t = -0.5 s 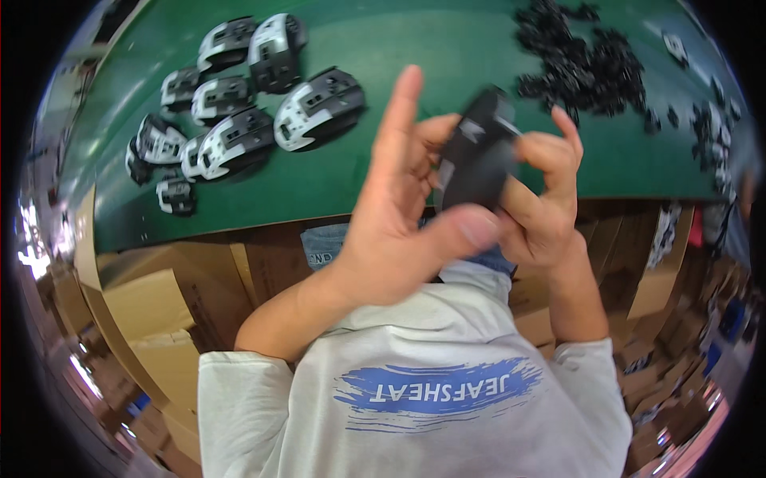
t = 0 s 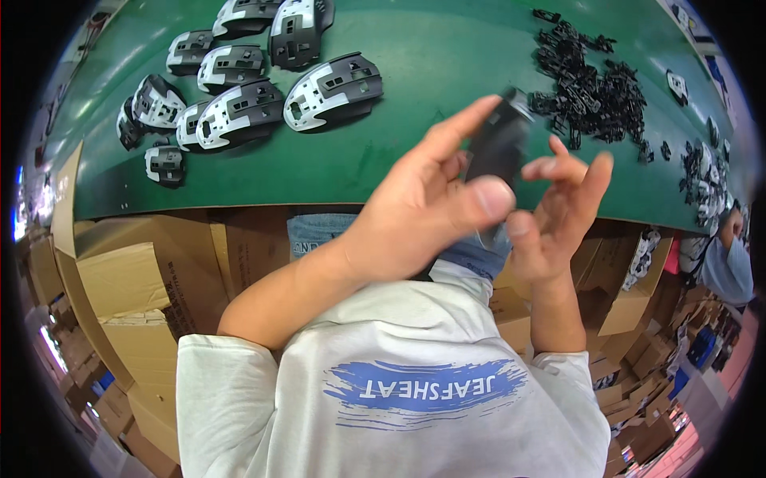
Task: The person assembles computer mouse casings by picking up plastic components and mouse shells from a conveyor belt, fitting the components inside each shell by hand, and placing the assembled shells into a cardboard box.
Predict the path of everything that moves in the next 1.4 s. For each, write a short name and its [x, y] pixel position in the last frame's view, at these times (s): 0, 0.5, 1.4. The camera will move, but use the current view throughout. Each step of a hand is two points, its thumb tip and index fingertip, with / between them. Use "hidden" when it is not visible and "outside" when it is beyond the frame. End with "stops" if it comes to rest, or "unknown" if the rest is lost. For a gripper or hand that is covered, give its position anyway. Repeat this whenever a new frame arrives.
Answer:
black and grey mouse shell: [498, 155] [454, 151] [455, 171]
left hand: [499, 196]/[489, 110] [430, 168]/[433, 112] [429, 183]/[431, 146]
right hand: [506, 216]/[567, 140] [472, 177]/[492, 101] [456, 178]/[505, 129]

